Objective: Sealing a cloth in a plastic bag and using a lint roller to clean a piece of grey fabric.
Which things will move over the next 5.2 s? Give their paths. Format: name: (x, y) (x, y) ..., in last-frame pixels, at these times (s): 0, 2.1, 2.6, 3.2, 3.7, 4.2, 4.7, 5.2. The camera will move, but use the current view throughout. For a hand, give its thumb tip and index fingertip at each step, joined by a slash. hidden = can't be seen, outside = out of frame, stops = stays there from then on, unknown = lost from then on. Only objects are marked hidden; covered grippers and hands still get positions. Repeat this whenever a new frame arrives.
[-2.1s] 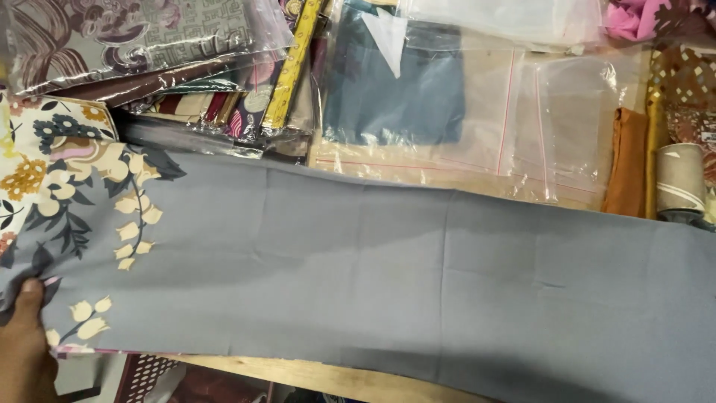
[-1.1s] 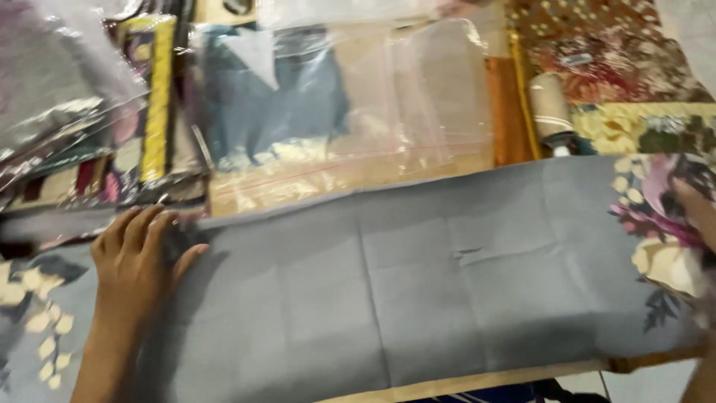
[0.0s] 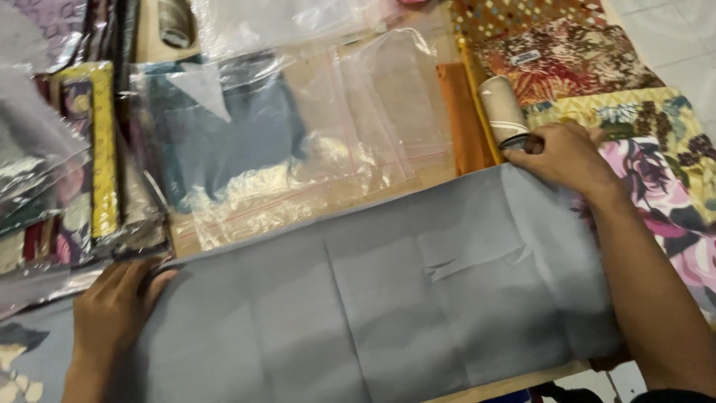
grey fabric with floral print: (358, 308) (347, 302) (372, 300) (412, 290) (446, 276) (462, 276) (469, 261) (496, 261)
lint roller with white handle: (507, 118) hidden (688, 74) (693, 120) outside outside outside (700, 109)
left hand: (167, 272)/(151, 262) outside unknown

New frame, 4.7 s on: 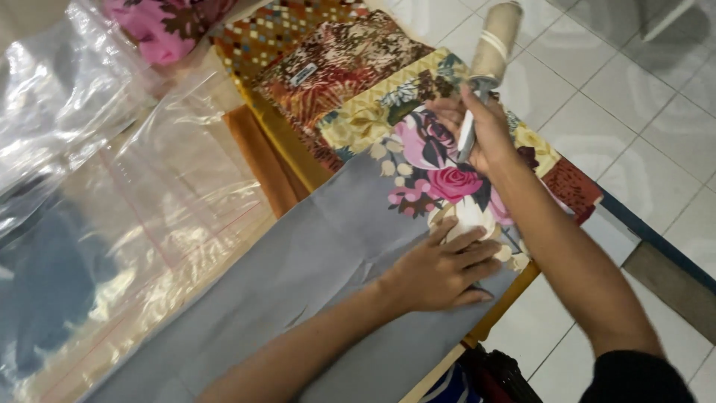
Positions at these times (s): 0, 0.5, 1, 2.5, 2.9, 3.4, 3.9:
grey fabric with floral print: (336, 285) (355, 275) (355, 279) (355, 280) (356, 282) (356, 275) (348, 281)
lint roller with white handle: (490, 62) (459, 65) (465, 65) (458, 67) (481, 55) (473, 55) (471, 52)
left hand: (492, 295)/(490, 263) (464, 251)/(466, 215) (412, 201)/(391, 159) (413, 203)/(393, 161) (424, 204)/(417, 173) (486, 316)/(495, 261) (443, 225)/(426, 181)
right hand: (473, 89)/(465, 98) (458, 97)/(454, 111) (456, 101)/(447, 115) (458, 99)/(455, 115) (463, 93)/(460, 91) (457, 96)/(451, 97) (456, 94)/(450, 97)

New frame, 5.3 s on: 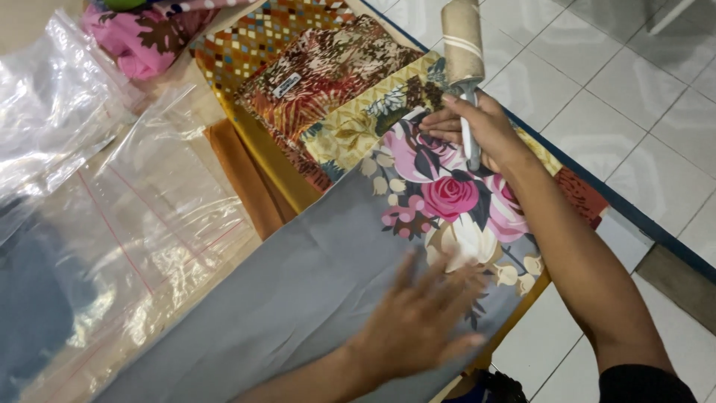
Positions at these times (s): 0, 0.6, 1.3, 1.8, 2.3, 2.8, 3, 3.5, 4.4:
grey fabric with floral print: (341, 293) (298, 329) (282, 344) (300, 333) (313, 306) (326, 283) (319, 283) (330, 288) (345, 281)
lint roller with white handle: (463, 58) (463, 52) (465, 54) (462, 54) (448, 105) (436, 157) (448, 129) (489, 83) (489, 91)
left hand: (479, 335)/(478, 277) (270, 340)/(216, 293) outside/(135, 370) outside/(83, 393) (477, 310)/(482, 253) (485, 293)/(488, 229) (485, 294)/(487, 231) (379, 151)/(357, 127) (440, 133)/(436, 118)
right hand: (449, 100)/(444, 100) (452, 95)/(449, 95) (453, 98)/(450, 96) (449, 96)/(446, 95) (479, 147)/(471, 147) (471, 161)/(489, 177) (483, 132)/(500, 161) (520, 107)/(512, 123) (513, 128)/(508, 140)

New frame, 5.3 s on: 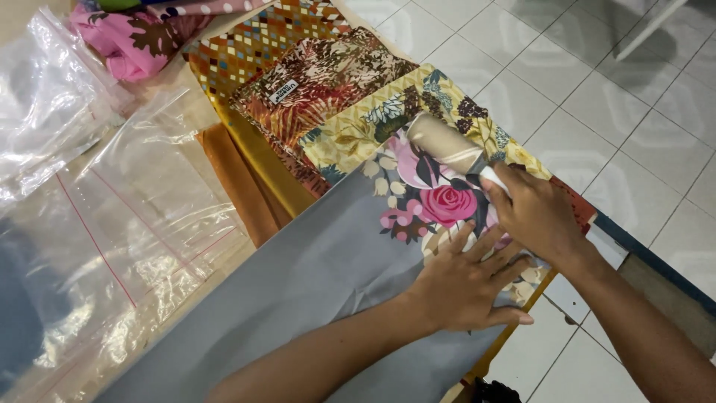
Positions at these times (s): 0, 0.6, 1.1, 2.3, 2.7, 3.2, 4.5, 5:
lint roller with white handle: (456, 151) (445, 172) (471, 140) (443, 137) (427, 166) (439, 156) (453, 139) (447, 141)
left hand: (529, 319)/(525, 258) (526, 319)/(527, 259) (531, 319)/(529, 257) (522, 312)/(524, 252) (524, 302)/(526, 251) (483, 248)/(486, 220) (493, 263)/(494, 223) (492, 264)/(494, 221)
right hand: (493, 188)/(495, 169) (491, 221)/(492, 202) (507, 182)/(512, 171) (495, 195)/(500, 173) (484, 196)/(485, 188) (492, 201)/(494, 178) (497, 180)/(497, 182) (497, 182)/(492, 185)

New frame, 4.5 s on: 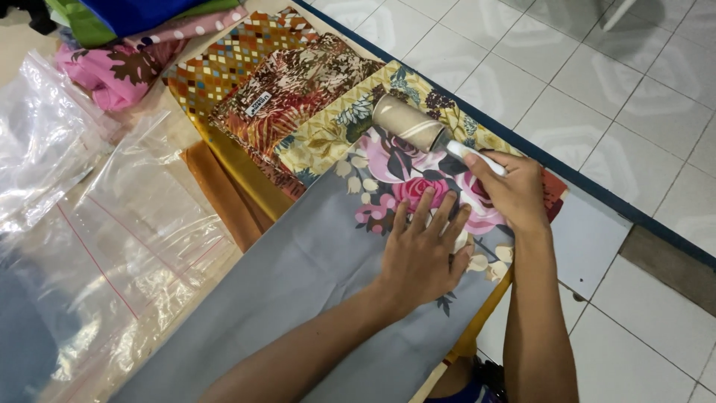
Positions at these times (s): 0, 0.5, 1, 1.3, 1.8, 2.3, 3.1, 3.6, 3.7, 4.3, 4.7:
lint roller with white handle: (421, 130) (414, 133) (400, 156) (409, 152) (415, 137) (417, 128) (400, 162) (410, 145) (403, 167) (410, 149) (425, 127)
right hand: (467, 163)/(467, 166) (467, 166)/(462, 169) (457, 179)/(458, 177) (466, 178)/(465, 176) (469, 167)/(468, 168) (467, 164)/(463, 165) (458, 179)/(461, 175) (462, 171)/(463, 166) (460, 180)/(461, 175) (462, 169)/(467, 165) (473, 157)/(475, 158)

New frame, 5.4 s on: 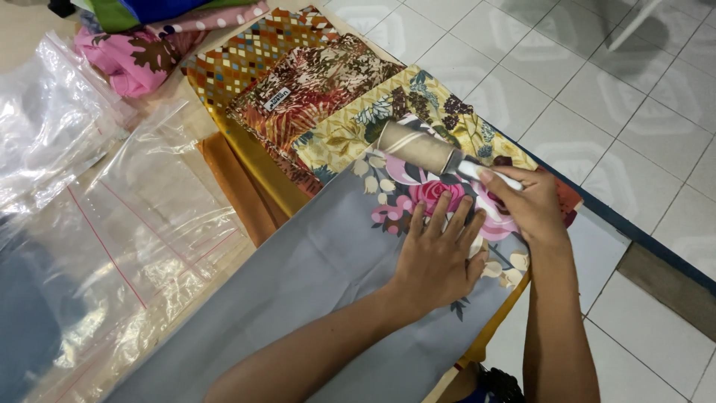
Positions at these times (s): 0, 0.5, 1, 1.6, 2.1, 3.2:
lint roller with white handle: (428, 152) (441, 133) (435, 136) (434, 141) (434, 147) (429, 154)

